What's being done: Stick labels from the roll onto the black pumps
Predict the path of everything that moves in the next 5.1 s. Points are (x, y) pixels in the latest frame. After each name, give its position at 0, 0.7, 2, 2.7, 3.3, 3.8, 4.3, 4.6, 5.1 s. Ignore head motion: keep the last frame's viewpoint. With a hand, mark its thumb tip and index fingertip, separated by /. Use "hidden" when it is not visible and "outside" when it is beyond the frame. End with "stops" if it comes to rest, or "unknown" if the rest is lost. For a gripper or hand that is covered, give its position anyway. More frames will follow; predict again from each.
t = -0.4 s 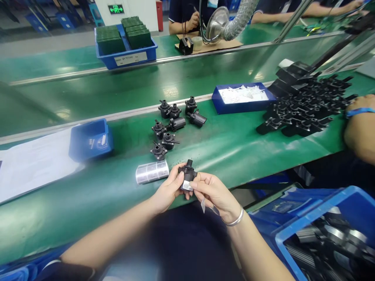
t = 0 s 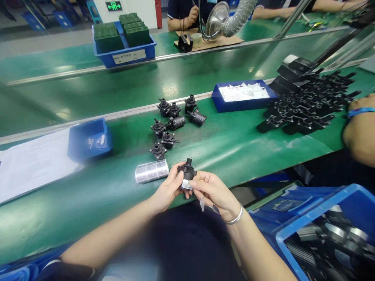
black pump: (187, 173) (187, 174) (191, 167) (145, 179) (137, 160) stops
black pump: (158, 150) (158, 150) (158, 150) (158, 150) (163, 149) (195, 176) (181, 165) (186, 167) (186, 167)
small silver label: hidden hidden hidden hidden (205, 176) (210, 167) (198, 178) (193, 177) (188, 176)
small silver label: (202, 204) (202, 204) (237, 201) (235, 197) (227, 200) (228, 191) (220, 198) (216, 196) (210, 194)
left hand: (184, 171)/(188, 165) (187, 175)/(188, 166) (200, 175)/(192, 159) (149, 179)/(151, 168) (168, 162)/(170, 152) (196, 185)/(200, 166) (186, 166)/(185, 158) stops
right hand: (191, 180)/(197, 186) (190, 180)/(196, 187) (218, 167)/(224, 174) (218, 166)/(223, 172) (211, 175)/(210, 168) (213, 168)/(216, 163) (203, 174)/(210, 176) (198, 174)/(205, 174) (192, 172)/(201, 173)

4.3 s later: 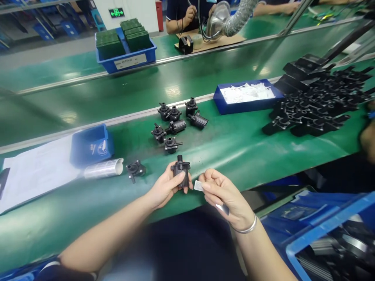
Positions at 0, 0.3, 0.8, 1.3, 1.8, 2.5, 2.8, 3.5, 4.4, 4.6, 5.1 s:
black pump: (181, 172) (186, 174) (187, 174) (187, 173) (185, 174) (165, 177) (161, 175) hidden (143, 168) stops
black pump: (171, 144) (171, 144) (171, 144) (171, 144) (171, 144) (171, 144) (171, 144) (171, 144) (189, 175) (187, 176) (184, 175)
small silver label: (199, 186) (193, 185) (188, 184) (188, 184) (189, 186) hidden hidden hidden hidden hidden hidden
small silver label: (222, 209) (217, 207) (211, 203) (210, 203) (209, 203) (201, 174) (204, 177) (204, 175) (216, 180) (208, 183) (208, 181)
left hand: (186, 174)/(186, 164) (185, 172)/(188, 163) (185, 171)/(186, 162) (185, 171)/(187, 163) (190, 180)/(187, 163) (169, 184)/(168, 169) (163, 180)/(163, 169) (155, 181)/(165, 159) (196, 177)/(195, 162) (194, 182)/(193, 164) (195, 188)/(192, 167)
right hand: (203, 183)/(211, 184) (198, 182)/(206, 182) (192, 180)/(202, 181) (192, 181)/(201, 181) (192, 179)/(201, 180) (207, 173)/(211, 166) (206, 174)/(210, 169) (209, 174)/(214, 170) (221, 178)/(228, 175) (211, 181)/(221, 180) (217, 188)/(210, 187)

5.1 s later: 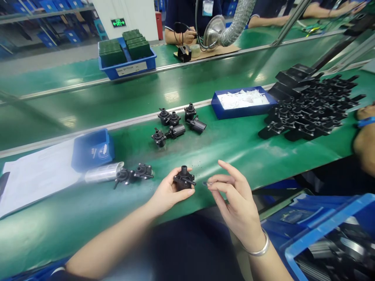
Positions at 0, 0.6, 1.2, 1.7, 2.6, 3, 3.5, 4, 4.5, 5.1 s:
black pump: (184, 179) (177, 179) (176, 183) (176, 180) (187, 179) (185, 178) stops
small silver label: (207, 184) (199, 185) (197, 189) (195, 186) (190, 188) (186, 188) (185, 188) (187, 189) (187, 188) (180, 187)
left hand: (195, 191)/(191, 170) (191, 191)/(183, 173) (193, 190)/(181, 178) (192, 188)/(181, 176) (182, 174)/(186, 167) (180, 174)/(184, 167) (180, 174)/(184, 167) (186, 178)/(185, 167) (189, 182)/(184, 168) (178, 171)/(185, 169)
right hand: (216, 191)/(209, 190) (209, 193)/(207, 183) (204, 194)/(200, 189) (199, 189)/(199, 187) (195, 183)/(199, 193) (191, 184)/(196, 192) (190, 184)/(194, 192) (190, 184)/(195, 193) (198, 181)/(202, 185) (187, 181)/(193, 172)

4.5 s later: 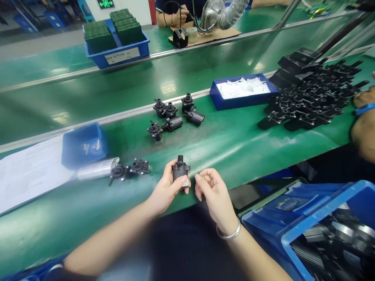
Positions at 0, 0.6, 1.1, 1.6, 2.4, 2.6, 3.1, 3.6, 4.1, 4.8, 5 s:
roll of silver labels: (97, 169) (97, 169) (97, 169) (102, 169) (76, 190) (92, 198) (154, 182) (173, 170) (156, 185) (171, 170) (172, 170)
black pump: (139, 166) (139, 166) (139, 166) (139, 166) (116, 154) (118, 151) stops
black pump: (180, 172) (181, 171) (180, 167) (150, 152) (128, 138) stops
left hand: (188, 176)/(182, 161) (176, 165)/(183, 163) (180, 180)/(176, 158) (85, 186)/(88, 163) (68, 191)/(66, 183) (73, 192)/(86, 180) (150, 168)/(150, 158) (160, 163)/(156, 158) (167, 168)/(174, 166) (165, 173)/(167, 161) (164, 172)/(167, 162)
right hand: (197, 174)/(200, 178) (185, 175)/(191, 165) (172, 174)/(177, 156) (154, 167)/(146, 141) (111, 160)/(118, 133) (117, 165)/(115, 145) (160, 180)/(165, 154) (180, 168)/(183, 151) (169, 180)/(165, 169) (177, 166)/(179, 152) (175, 172)/(175, 163)

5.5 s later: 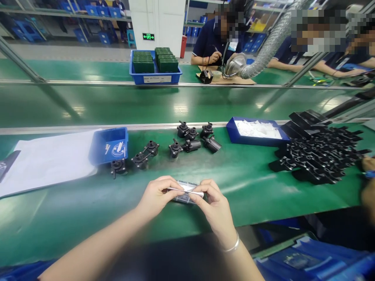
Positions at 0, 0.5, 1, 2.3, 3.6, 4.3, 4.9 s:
roll of silver labels: (186, 193) (184, 194) (186, 194) (183, 196) (188, 190) (205, 181) (194, 171)
small silver label: hidden hidden hidden hidden hidden (223, 194) (215, 195)
left hand: (182, 191)/(182, 193) (183, 192)/(180, 194) (183, 189)/(179, 191) (180, 189)/(180, 191) (178, 191)/(184, 177) (199, 183)/(202, 170) (180, 155)/(178, 141)
right hand: (191, 194)/(192, 193) (191, 195)/(193, 200) (191, 192)/(195, 201) (191, 189)/(194, 180) (189, 190)/(187, 190) (224, 190)/(222, 194) (217, 191)/(216, 197)

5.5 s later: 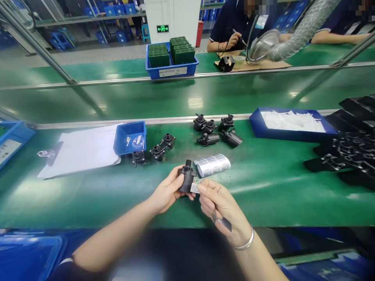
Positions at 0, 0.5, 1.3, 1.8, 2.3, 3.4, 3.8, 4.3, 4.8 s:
black pump: (186, 177) (185, 176) (185, 176) (184, 176) (167, 170) (141, 166) stops
black pump: (209, 139) (209, 139) (209, 139) (209, 139) (209, 139) (211, 141) (191, 175) (194, 192) (193, 189)
small silver label: (195, 188) (185, 187) (186, 187) (186, 187) (168, 183) hidden hidden hidden hidden
small silver label: hidden hidden hidden hidden hidden (226, 198) (228, 196) (204, 205) (196, 198)
left hand: (184, 174)/(189, 168) (180, 174)/(185, 167) (181, 176)/(185, 167) (185, 180)/(185, 166) (169, 175)/(167, 163) (212, 146)/(207, 140) (195, 188)/(193, 169) (190, 180)/(198, 178) (188, 177)/(196, 174)
right hand: (199, 184)/(202, 195) (189, 182)/(195, 194) (189, 182)/(195, 193) (191, 182)/(193, 190) (203, 182)/(199, 180) (232, 195)/(229, 188) (232, 192)/(239, 195) (208, 201)/(215, 201) (200, 193)/(213, 199)

